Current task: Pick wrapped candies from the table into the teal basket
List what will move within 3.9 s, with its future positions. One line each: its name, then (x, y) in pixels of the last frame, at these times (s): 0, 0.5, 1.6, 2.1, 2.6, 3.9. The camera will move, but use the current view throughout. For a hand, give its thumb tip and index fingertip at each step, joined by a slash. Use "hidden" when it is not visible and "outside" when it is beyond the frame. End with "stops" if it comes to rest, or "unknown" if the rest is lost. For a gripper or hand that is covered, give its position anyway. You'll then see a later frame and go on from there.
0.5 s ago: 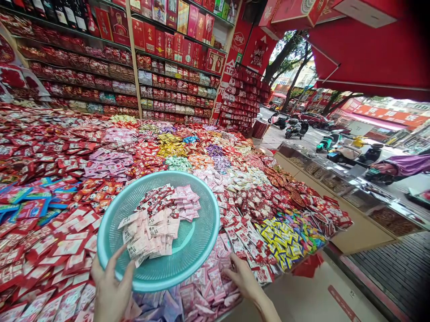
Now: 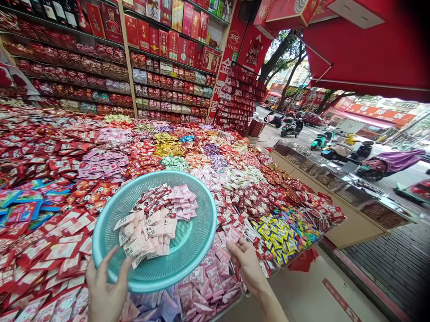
small pink wrapped candy: (233, 236) (202, 257) (200, 255) (197, 258) (173, 196) hidden
left hand: (128, 255)/(117, 247) (196, 268)/(197, 259) (195, 264)/(195, 269) (194, 265)/(190, 276) (174, 186)/(175, 189) (130, 184)/(124, 183)
right hand: (227, 242)/(231, 244) (200, 262)/(198, 258) (202, 251)/(197, 254) (199, 252)/(194, 255) (222, 258)/(217, 251) (215, 270)/(213, 270)

